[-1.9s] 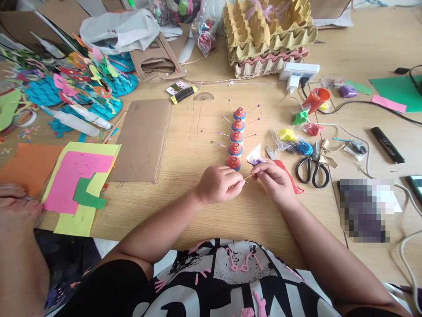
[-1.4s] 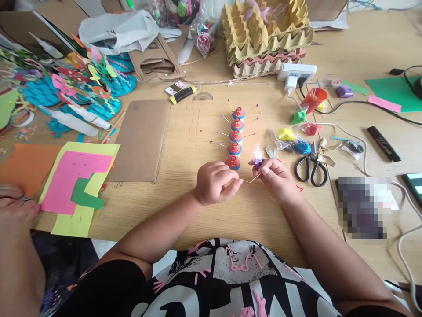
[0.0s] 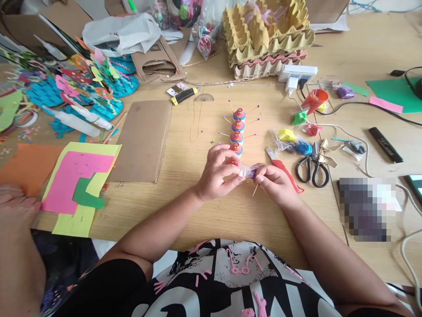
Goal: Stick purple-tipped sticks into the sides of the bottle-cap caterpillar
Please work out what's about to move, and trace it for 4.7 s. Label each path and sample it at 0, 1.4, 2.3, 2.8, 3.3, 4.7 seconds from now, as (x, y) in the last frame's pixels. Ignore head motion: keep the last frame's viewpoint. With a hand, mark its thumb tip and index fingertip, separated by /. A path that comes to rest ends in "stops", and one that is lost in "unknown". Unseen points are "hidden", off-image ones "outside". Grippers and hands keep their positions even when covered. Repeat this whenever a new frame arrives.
thin wooden stick: (256, 188) (253, 188) (252, 194) (252, 195) (256, 187) hidden
left hand: (243, 176)/(238, 177) (243, 172)/(245, 167) (246, 177)/(249, 170) (246, 178)/(245, 175) (240, 168)/(241, 168) (247, 175)/(244, 161)
right hand: (255, 177)/(258, 184) (251, 177)/(254, 183) (248, 183)/(251, 188) (249, 185)/(252, 189) (255, 172)/(258, 181) (256, 182)/(264, 189)

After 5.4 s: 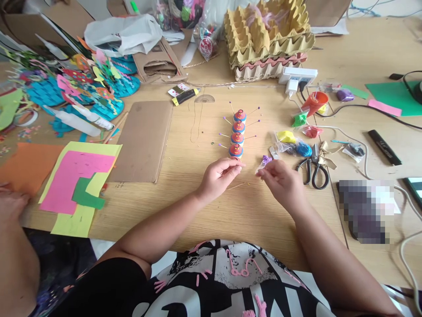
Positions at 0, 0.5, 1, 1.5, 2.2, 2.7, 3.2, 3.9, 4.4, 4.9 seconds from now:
left hand: (241, 168)/(244, 167) (247, 176)/(249, 173) (246, 180)/(249, 173) (245, 179)/(248, 175) (243, 180)/(245, 180) (244, 173)/(245, 173) (243, 170)/(247, 171) (243, 169)/(242, 176) (247, 176)/(241, 176) (246, 173)/(246, 172)
right hand: (258, 171)/(262, 175) (254, 172)/(252, 170) (245, 180)/(244, 179) (247, 176)/(247, 178) (247, 176)/(247, 181) (253, 170)/(249, 176) (249, 175)/(250, 179) (252, 172)/(250, 181) (255, 178)/(257, 181) (256, 178)/(255, 182)

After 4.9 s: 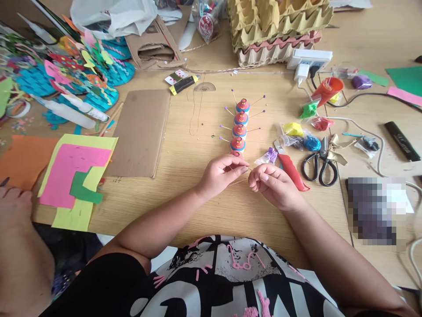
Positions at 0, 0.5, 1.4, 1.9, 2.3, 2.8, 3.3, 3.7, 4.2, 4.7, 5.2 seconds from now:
right hand: (260, 175)/(258, 179) (259, 174)/(256, 179) (262, 169)/(256, 180) (255, 171)/(253, 182) (259, 168)/(256, 180) (256, 171)/(255, 182) (257, 171)/(254, 182) (254, 173)/(252, 185) stops

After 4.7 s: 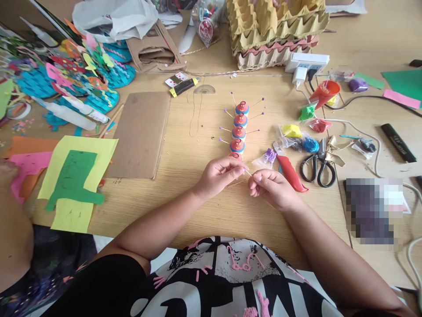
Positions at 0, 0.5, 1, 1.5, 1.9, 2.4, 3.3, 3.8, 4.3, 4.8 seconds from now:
thin wooden stick: (251, 175) (251, 175) (247, 181) (250, 178) (251, 176) (252, 178) (252, 167) (253, 144) stops
left hand: (245, 169)/(246, 171) (243, 167)/(245, 172) (245, 173)/(244, 178) (251, 177)/(249, 178) (251, 177)/(250, 178) (251, 177)/(247, 180) (218, 143)/(209, 133) (227, 153)/(216, 133) (229, 143)/(243, 137) (233, 142)/(243, 142)
right hand: (254, 176)/(251, 189) (253, 176)/(250, 188) (246, 185)/(249, 189) (247, 182)/(248, 186) (248, 180)/(252, 181) (253, 173)/(257, 173) (256, 164)/(259, 168) (254, 139)/(262, 144) (253, 139)/(260, 144) (250, 141)/(258, 146)

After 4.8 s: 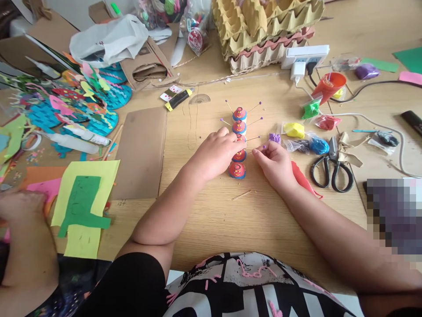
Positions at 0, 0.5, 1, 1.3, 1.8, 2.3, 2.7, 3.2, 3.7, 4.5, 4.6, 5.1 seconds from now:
left hand: (232, 152)/(243, 151) (235, 154)/(245, 152) (237, 154)/(245, 153) (236, 154)/(244, 154) (237, 153)/(243, 154) (235, 153)/(242, 153) (233, 154)/(241, 152) (233, 153)/(240, 153) (233, 153)/(241, 152) (230, 150)/(245, 138) (225, 146)/(241, 129) (229, 172)/(233, 165)
right hand: (250, 150)/(260, 154) (248, 151)/(257, 155) (248, 152)/(257, 156) (249, 153)/(256, 157) (250, 153)/(256, 158) (250, 154)/(256, 158) (248, 154)/(254, 155) (250, 154)/(253, 156) (249, 154)/(253, 155) (268, 140)/(271, 139) (269, 139)/(273, 138) (286, 130)/(287, 135)

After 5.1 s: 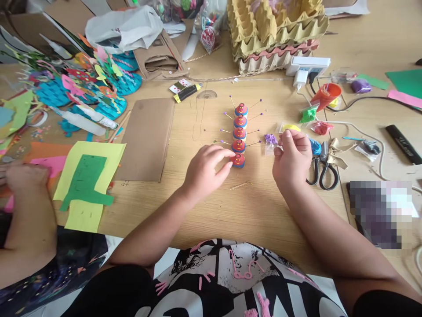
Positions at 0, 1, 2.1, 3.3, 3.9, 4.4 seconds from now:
thin wooden stick: (237, 186) hidden hidden (258, 174) (246, 175) (245, 176)
left hand: (230, 161)/(234, 155) (239, 174)/(242, 172) (238, 171)/(235, 173) (236, 169)/(233, 172) (242, 177)/(237, 177) (242, 177)/(237, 178)
right hand: (284, 128)/(285, 134) (250, 169)/(248, 184) (242, 185)/(244, 186) (256, 168)/(260, 171) (252, 178)/(257, 179) (251, 178)/(254, 180)

